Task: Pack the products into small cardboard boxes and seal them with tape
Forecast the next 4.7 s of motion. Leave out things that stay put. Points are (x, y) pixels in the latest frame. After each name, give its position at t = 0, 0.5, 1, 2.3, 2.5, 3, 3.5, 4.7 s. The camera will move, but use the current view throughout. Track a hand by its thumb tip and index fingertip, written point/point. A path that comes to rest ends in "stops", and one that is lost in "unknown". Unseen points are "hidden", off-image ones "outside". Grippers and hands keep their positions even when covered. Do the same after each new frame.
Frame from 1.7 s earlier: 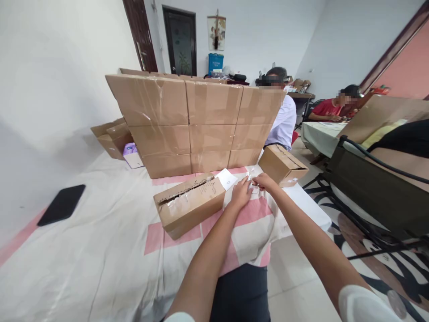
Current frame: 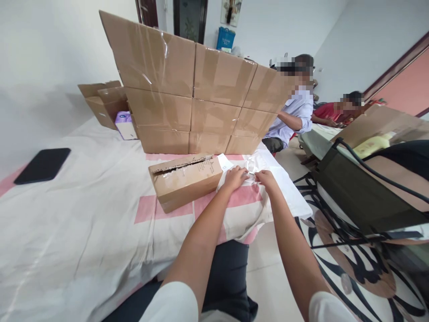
left hand: (249, 177)/(247, 173) (249, 177)/(248, 174) (249, 177)/(248, 174) (247, 177)/(248, 173) (246, 175)/(247, 172) (248, 177)/(245, 180) (236, 166)/(235, 170) (237, 168)/(237, 172)
right hand: (254, 175)/(256, 177) (258, 171)/(260, 174) (252, 178)/(257, 177) (246, 180)/(249, 181) (249, 181)/(251, 185) (246, 183)/(247, 184) (243, 184)/(244, 179) (246, 183)/(251, 181)

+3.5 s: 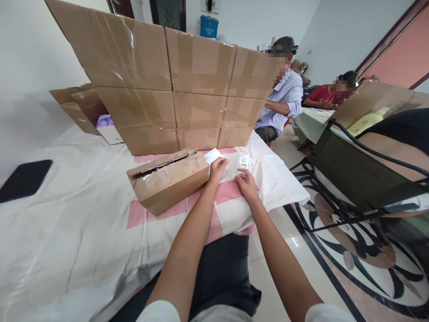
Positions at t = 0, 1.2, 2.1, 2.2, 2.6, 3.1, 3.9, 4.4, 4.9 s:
strip of clear tape: (233, 166) (233, 169) (234, 178) (224, 178) (165, 163) (158, 172) (160, 175) (160, 173) (161, 170)
left hand: (227, 159)/(227, 163) (228, 161)/(229, 164) (229, 178)/(233, 181) (206, 178)/(209, 182) (136, 180)/(134, 182) (122, 177)/(112, 162) (137, 197)/(129, 178) (132, 181)/(127, 177) (134, 174)/(131, 178)
right hand: (237, 176)/(237, 171) (240, 175)/(245, 173) (243, 174)/(243, 174) (237, 175)/(238, 176) (191, 162)/(186, 150) (189, 171)/(180, 166) stops

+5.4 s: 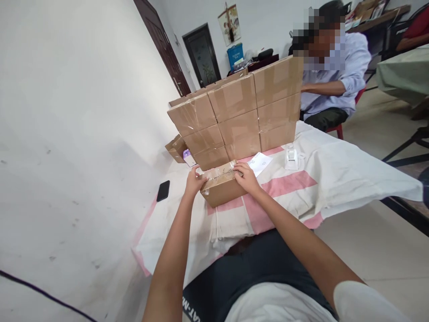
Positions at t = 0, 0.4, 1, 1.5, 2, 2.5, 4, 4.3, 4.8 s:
white label sheet: (259, 163) (259, 163) (255, 165) (253, 163) (214, 181) (208, 192) (214, 194) (258, 144) (255, 157)
small white sticker label: hidden hidden hidden hidden hidden (206, 188) hidden (193, 188) hidden
left hand: (207, 178)/(200, 167) (209, 185)/(206, 175) (207, 199)/(190, 185) (200, 195)/(189, 187) (206, 180)/(202, 172) (205, 190)/(204, 188) (195, 187)/(198, 189) (193, 186)/(194, 192) unknown
right hand: (236, 173)/(231, 171) (237, 174)/(231, 170) (255, 156)/(260, 152) (260, 153)/(260, 155) (213, 176)/(211, 183) (206, 192)/(202, 199) (224, 185)/(226, 192) (270, 156)/(269, 159) (267, 164)/(267, 169)

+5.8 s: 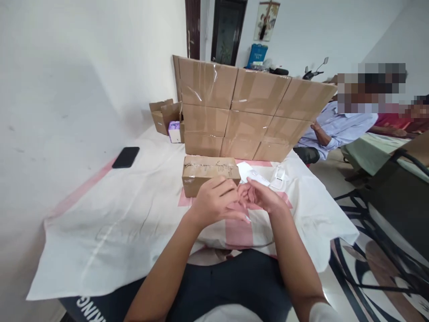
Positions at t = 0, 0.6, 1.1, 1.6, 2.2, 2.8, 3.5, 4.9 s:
small cardboard box with black scribbles: (209, 173) (209, 173) (211, 177) (206, 188) (211, 186) (212, 186) (338, 172) hidden
small white sticker label: hidden (245, 213) (242, 186) (222, 206) (223, 199) (226, 199) hidden hidden
left hand: (252, 216)/(232, 205) (252, 209)/(239, 201) (204, 171)/(204, 166) (197, 173)/(200, 175) (201, 174)/(202, 176) (202, 174)/(203, 176) (188, 173)/(186, 162) (168, 127)/(151, 122)
right hand: (242, 178)/(237, 197) (248, 207)/(253, 216) (248, 187)/(245, 192) (226, 208)/(222, 210) (228, 204)/(232, 181) (216, 218)/(236, 181) (323, 188)/(377, 194) (171, 146)/(179, 135)

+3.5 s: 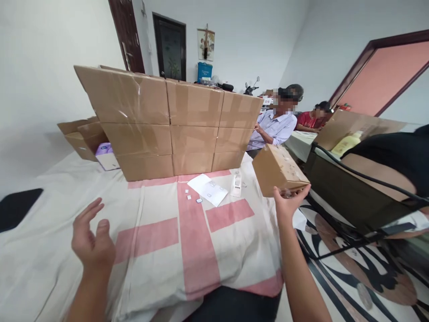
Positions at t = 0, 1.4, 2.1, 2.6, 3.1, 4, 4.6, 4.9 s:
small cardboard box with black scribbles: (279, 171) hidden hidden (251, 155) stops
small cardboard box with notched flaps: (83, 139) (83, 139) (68, 145) outside (186, 199) (169, 219) (140, 224) (140, 224)
purple tissue pack: (107, 156) (107, 156) (101, 162) (39, 221) (193, 235) (235, 230) (214, 265) (207, 236)
left hand: (108, 218)/(105, 203) (96, 151)/(64, 147) (86, 169)/(39, 162) (3, 245)/outside (168, 235)/(149, 201) (141, 247)/(152, 229) outside/(176, 235) (193, 270)/(199, 258)
right hand: (271, 188)/(307, 184) (100, 175)/(113, 158) (103, 171)/(109, 161) (58, 240)/(51, 224) (194, 279)/(189, 258) (262, 220)/(253, 215) (250, 197)/(201, 198) (231, 262)/(223, 229)

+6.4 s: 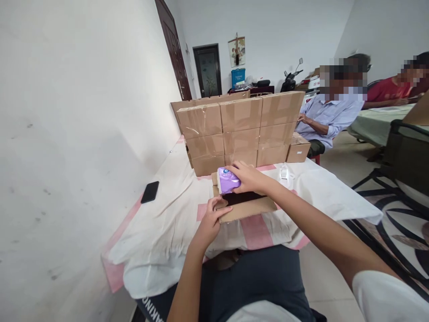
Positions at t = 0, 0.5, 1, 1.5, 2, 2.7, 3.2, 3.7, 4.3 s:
purple tissue pack: (229, 180) (231, 195) (237, 195) hidden hidden hidden hidden hidden hidden
left hand: (217, 218)/(234, 208) (218, 218)/(233, 207) (218, 204)/(224, 205) (237, 192)/(240, 183) (249, 208)/(246, 191) (246, 210)/(243, 192) (247, 209)/(244, 192) (252, 216)/(249, 197) (250, 211)/(247, 194)
right hand: (234, 191)/(224, 170) (237, 200)/(229, 192) (254, 177)/(251, 175) (260, 188)/(253, 190) (290, 171)/(289, 178) (281, 171)/(281, 174) (283, 171)/(284, 173) (283, 177)/(286, 182) (283, 181)/(285, 184)

